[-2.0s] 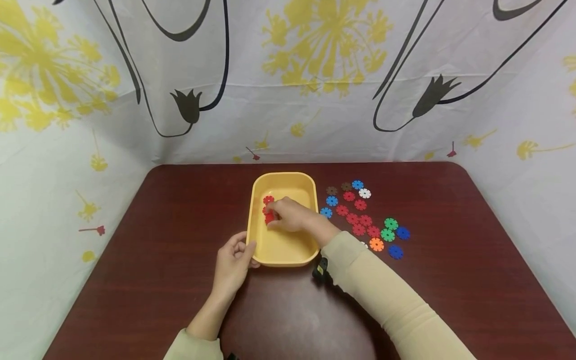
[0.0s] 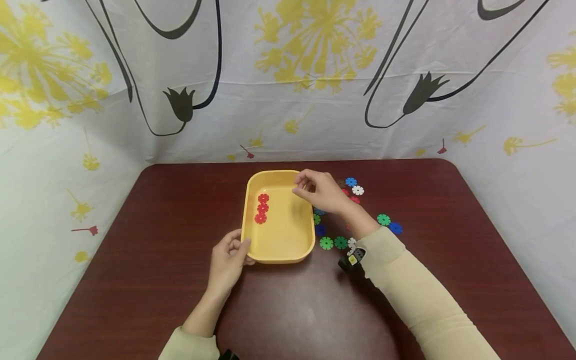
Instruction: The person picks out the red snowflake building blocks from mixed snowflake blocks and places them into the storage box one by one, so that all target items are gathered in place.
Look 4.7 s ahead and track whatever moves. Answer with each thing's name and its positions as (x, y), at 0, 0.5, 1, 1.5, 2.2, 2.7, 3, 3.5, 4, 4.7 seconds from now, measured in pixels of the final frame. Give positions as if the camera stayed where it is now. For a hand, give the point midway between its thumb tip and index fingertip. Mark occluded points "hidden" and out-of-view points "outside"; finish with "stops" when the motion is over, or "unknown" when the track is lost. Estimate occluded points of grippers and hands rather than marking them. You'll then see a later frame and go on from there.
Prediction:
right hand: (298, 187) (320, 187) (335, 196) (339, 206) stops

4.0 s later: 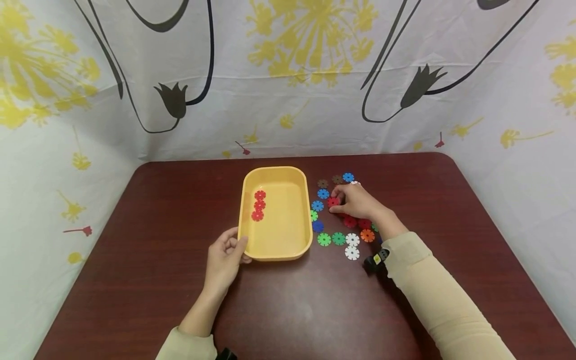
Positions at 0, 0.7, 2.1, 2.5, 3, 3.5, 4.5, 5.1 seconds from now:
red snowflake block: (334, 202) (333, 203) (311, 186) (299, 190) (283, 199) (269, 210) (261, 227) (258, 229)
right hand: (335, 205) (334, 206) (312, 190) (301, 193) (285, 203) (271, 214) (263, 231) (263, 228)

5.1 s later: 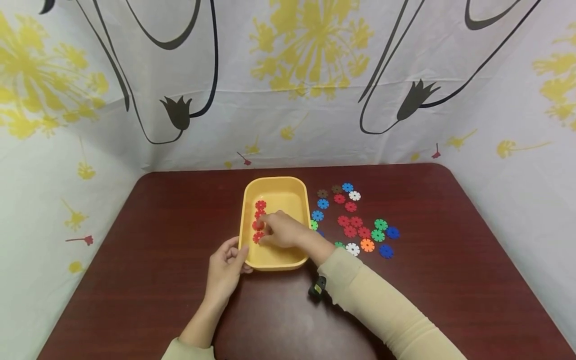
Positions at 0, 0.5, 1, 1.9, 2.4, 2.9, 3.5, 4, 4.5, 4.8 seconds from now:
right hand: (263, 236) (259, 236) (278, 211) (313, 200) (328, 200) (341, 207) (346, 221) (344, 220) stops

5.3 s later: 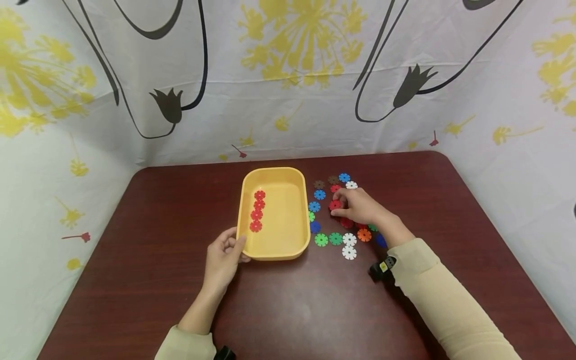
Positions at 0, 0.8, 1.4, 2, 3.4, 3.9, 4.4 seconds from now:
red snowflake block: (336, 205) (322, 192) (300, 197) (281, 203) (258, 221) (257, 226) (256, 234)
right hand: (337, 208) (323, 194) (302, 199) (284, 208) (260, 225) (261, 229) (259, 239)

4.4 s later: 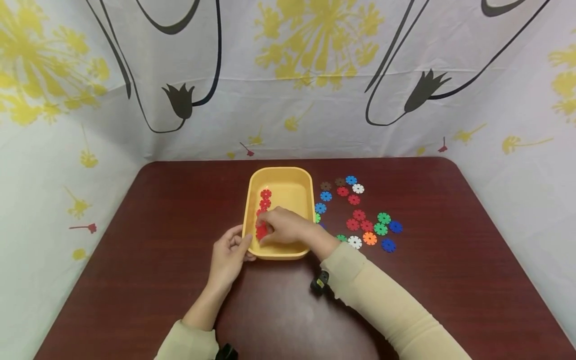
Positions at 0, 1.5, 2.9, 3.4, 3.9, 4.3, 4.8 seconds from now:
right hand: (265, 238) (295, 208) (353, 209) (358, 215) (353, 216) (348, 220) (348, 222)

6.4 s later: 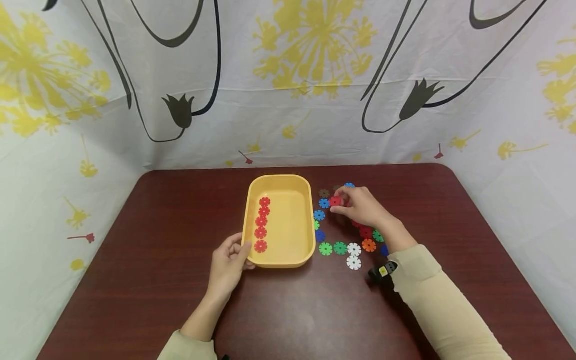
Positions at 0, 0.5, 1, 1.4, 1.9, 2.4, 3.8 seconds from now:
red snowflake block: (337, 202) (322, 190) (300, 190) (289, 193) (279, 194) (275, 197) (277, 200)
right hand: (337, 205) (324, 193) (302, 192) (291, 195) (281, 197) stops

